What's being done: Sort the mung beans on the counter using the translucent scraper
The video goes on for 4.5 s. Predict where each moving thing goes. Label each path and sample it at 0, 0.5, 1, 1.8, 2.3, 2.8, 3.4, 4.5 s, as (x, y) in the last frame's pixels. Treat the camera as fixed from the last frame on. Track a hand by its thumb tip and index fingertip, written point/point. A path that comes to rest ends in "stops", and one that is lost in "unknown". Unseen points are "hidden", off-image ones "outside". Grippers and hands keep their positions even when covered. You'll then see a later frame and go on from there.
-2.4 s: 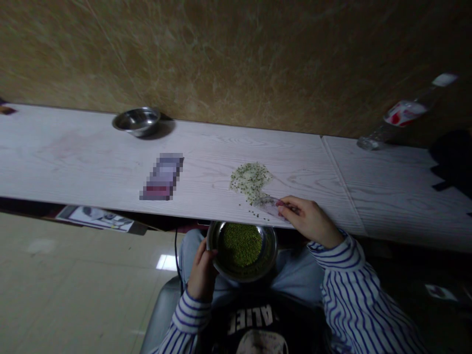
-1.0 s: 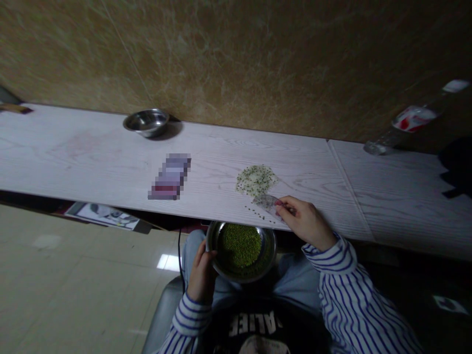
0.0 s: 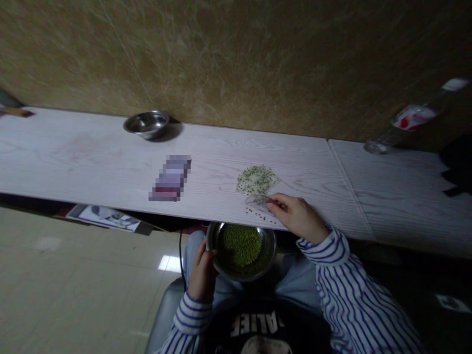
translucent plastic scraper: (259, 203) (272, 209) (278, 218) (254, 212) (252, 218) (277, 220) (310, 223) (270, 203)
steel bowl of mung beans: (241, 251) (246, 250) (258, 254) (246, 250) (242, 255) (248, 264) (260, 266) (256, 252)
left hand: (216, 247)/(214, 232) (220, 246)/(219, 233) (233, 247)/(231, 233) (219, 247)/(219, 233) (213, 254)/(213, 238) (222, 262)/(221, 247) (231, 263)/(231, 247) (227, 243)/(227, 231)
right hand: (269, 205)/(264, 205) (282, 211)/(278, 212) (288, 224)/(284, 223) (264, 213)/(259, 211) (263, 219)/(257, 219) (289, 225)/(284, 223) (323, 231)/(316, 227) (278, 199)/(272, 200)

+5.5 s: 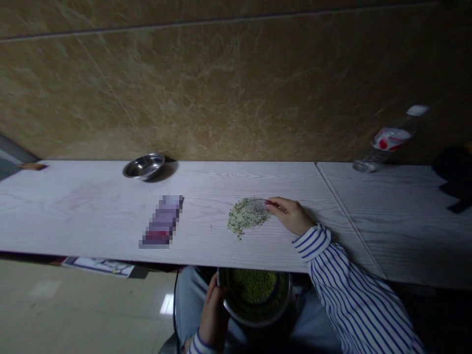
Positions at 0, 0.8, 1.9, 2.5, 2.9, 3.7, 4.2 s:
translucent plastic scraper: (257, 206) (262, 203) (261, 223) (259, 230) (259, 238) (258, 245) (280, 250)
right hand: (267, 206)/(262, 204) (271, 205)/(266, 203) (271, 223)/(265, 223) (269, 230)/(263, 230) (269, 236)/(262, 236) (270, 244)/(263, 242) (290, 249)/(283, 248)

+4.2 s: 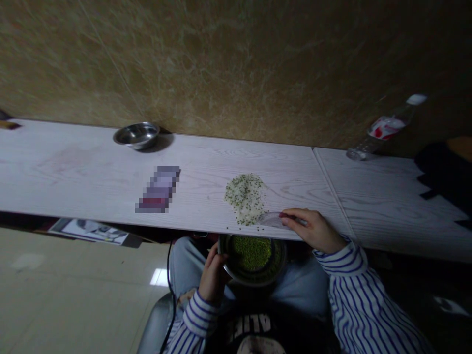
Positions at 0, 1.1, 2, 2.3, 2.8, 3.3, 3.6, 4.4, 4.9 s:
translucent plastic scraper: (273, 219) (260, 218) (270, 224) (265, 228) (258, 229) (250, 228) (247, 224) (255, 223) (245, 208)
steel bowl of mung beans: (252, 260) (250, 259) (251, 259) (252, 258) (249, 257) (244, 255) (241, 257) (240, 264) (237, 261)
left hand: (226, 253)/(225, 240) (224, 253)/(223, 241) (226, 254)/(225, 241) (226, 255)/(225, 241) (223, 254)/(222, 241) (219, 254)/(217, 242) (215, 257)/(213, 243) (211, 265)/(209, 249) (211, 258)/(210, 245)
right hand: (283, 219)/(276, 218) (271, 217)/(264, 217) (280, 227)/(275, 224) (277, 231)/(272, 230) (270, 231)/(264, 229) (261, 229)/(256, 227) (257, 225)/(252, 224) (265, 225)/(260, 222) (256, 207)/(251, 205)

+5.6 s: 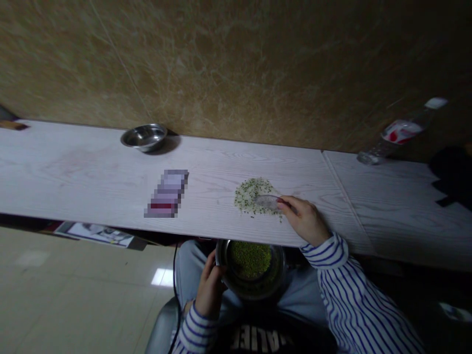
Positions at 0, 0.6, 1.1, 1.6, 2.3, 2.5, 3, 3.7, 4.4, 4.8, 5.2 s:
translucent plastic scraper: (268, 202) (264, 213) (264, 220) (267, 226) (266, 227) (267, 228) (257, 228) (254, 220) (255, 196) (246, 199) (257, 213)
right hand: (279, 203)/(273, 202) (276, 212)/(269, 211) (277, 219)/(270, 218) (281, 224)/(274, 223) (280, 227)/(274, 226) (280, 227)/(274, 226) (270, 228)/(263, 227) (266, 221)/(260, 220) (266, 194)/(260, 193) (255, 197)/(249, 199) (268, 211)/(259, 212)

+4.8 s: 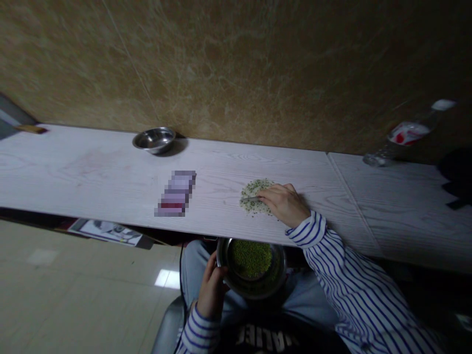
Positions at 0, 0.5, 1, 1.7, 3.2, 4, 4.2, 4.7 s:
translucent plastic scraper: (252, 200) (264, 213) (270, 221) (278, 226) (275, 235) (287, 236) (288, 235) (285, 242)
steel bowl of mung beans: (251, 266) (253, 266) (255, 269) (258, 269) (259, 269) stops
left hand: (224, 265)/(223, 248) (227, 265)/(225, 248) (228, 267)/(226, 249) (231, 268)/(228, 249) (233, 267)/(230, 250) (234, 268)/(232, 251) stops
right hand: (261, 198)/(256, 200) (274, 211)/(265, 212) (281, 220)/(274, 218) (291, 227)/(285, 225) (288, 237)/(283, 237) (303, 239)/(296, 238) (305, 238)/(298, 237) (301, 247)/(294, 246)

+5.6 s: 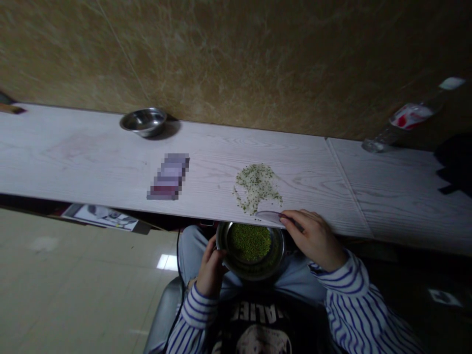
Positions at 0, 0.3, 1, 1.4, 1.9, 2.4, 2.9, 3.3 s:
translucent plastic scraper: (270, 216) (273, 208) (269, 213) (273, 218) (266, 222) (263, 211) (271, 203) (273, 206)
right hand: (284, 217)/(278, 215) (287, 210)/(281, 207) (284, 213)/(277, 212) (288, 218)/(281, 218) (282, 221)/(275, 222) (275, 211)/(270, 210) (283, 204)/(276, 202) (285, 209)/(278, 206)

